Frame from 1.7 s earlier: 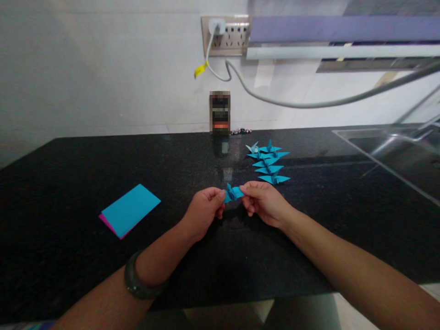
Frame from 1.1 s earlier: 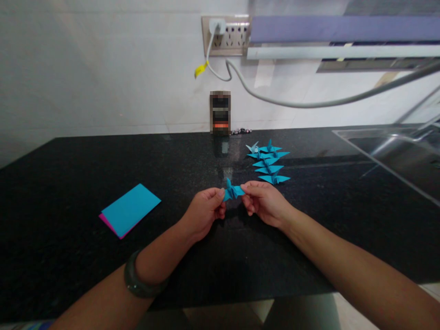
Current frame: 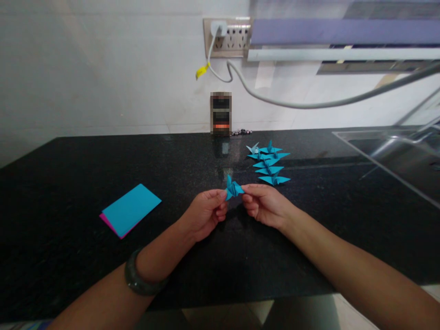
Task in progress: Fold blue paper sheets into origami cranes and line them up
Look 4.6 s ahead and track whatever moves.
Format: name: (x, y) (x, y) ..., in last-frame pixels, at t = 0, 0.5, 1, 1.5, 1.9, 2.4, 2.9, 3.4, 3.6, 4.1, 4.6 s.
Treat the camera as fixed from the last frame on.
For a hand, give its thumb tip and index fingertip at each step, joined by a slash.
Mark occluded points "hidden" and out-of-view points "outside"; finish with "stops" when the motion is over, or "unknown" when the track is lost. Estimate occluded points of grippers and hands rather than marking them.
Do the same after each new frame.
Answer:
blue origami crane: (233, 190) (237, 199) (235, 190) (234, 188) (234, 196) (230, 189) (231, 187) (232, 183) stops
left hand: (231, 193)/(224, 204) (235, 198)/(230, 205) (231, 193)/(223, 207) (220, 183)/(215, 199) (229, 188)/(226, 205) (231, 193)/(226, 205) (223, 188)/(223, 201) (220, 185)/(218, 196) (218, 183)/(215, 193) (216, 181)/(215, 191) (215, 179)/(216, 188)
right hand: (241, 188)/(246, 193) (243, 198)/(246, 200) (241, 196)/(243, 199) (242, 193)/(246, 196) (237, 195)/(244, 202) (240, 189)/(245, 197) (241, 189)/(240, 194) (243, 185)/(245, 193) (244, 184)/(247, 192) (240, 185)/(242, 191) (240, 181)/(244, 187)

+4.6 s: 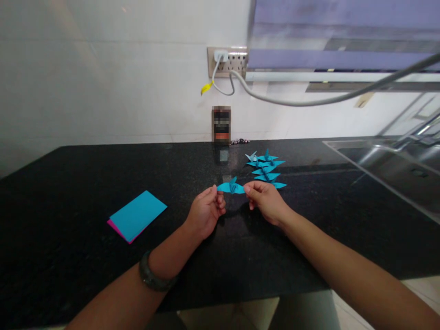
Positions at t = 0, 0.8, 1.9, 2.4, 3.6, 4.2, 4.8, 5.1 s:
blue origami crane: (232, 187) (282, 171) hidden hidden (279, 171) stops
blue paper sheet: (138, 215) (138, 215) (149, 210) (148, 216) (240, 181) (232, 188) (234, 191) (235, 194)
left hand: (218, 185)/(219, 194) (214, 183)/(219, 191) (158, 212)/(148, 195) (158, 211)/(151, 204) (245, 199)/(249, 177) (223, 183)/(228, 177) (220, 177)/(233, 184) (233, 194)/(230, 194)
right hand: (241, 187)/(245, 193) (289, 170)/(288, 172) (266, 170)/(264, 166) (261, 174)/(258, 171) (251, 178)/(255, 185) (250, 198)/(239, 193) (244, 189)/(251, 192) (243, 191)/(250, 190)

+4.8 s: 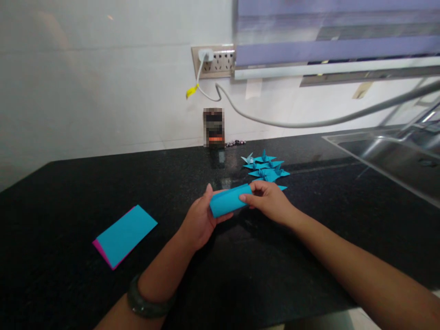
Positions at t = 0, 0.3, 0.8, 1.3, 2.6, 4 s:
blue paper sheet: (230, 200) (231, 202) (233, 204) (238, 228) (239, 253) (228, 204)
left hand: (213, 186)/(228, 192) (229, 203)/(226, 203) (228, 203)/(228, 204) (231, 226)/(233, 226) (223, 254)/(221, 245) (218, 204)/(214, 202)
right hand: (240, 197)/(248, 199) (240, 199)/(248, 197) (240, 195)/(247, 198) (247, 217)/(261, 223) (251, 242)/(261, 248) (236, 196)/(246, 200)

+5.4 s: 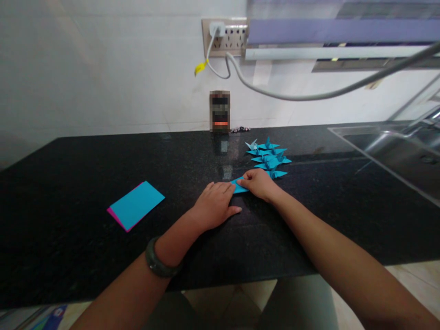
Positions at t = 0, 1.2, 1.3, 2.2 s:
left hand: (240, 208)/(236, 189) (236, 209)/(231, 178) (236, 209)/(231, 179) (229, 228)/(221, 197)
right hand: (238, 182)/(249, 186) (241, 206)/(233, 199) (241, 205)/(233, 196) (250, 199)/(243, 188)

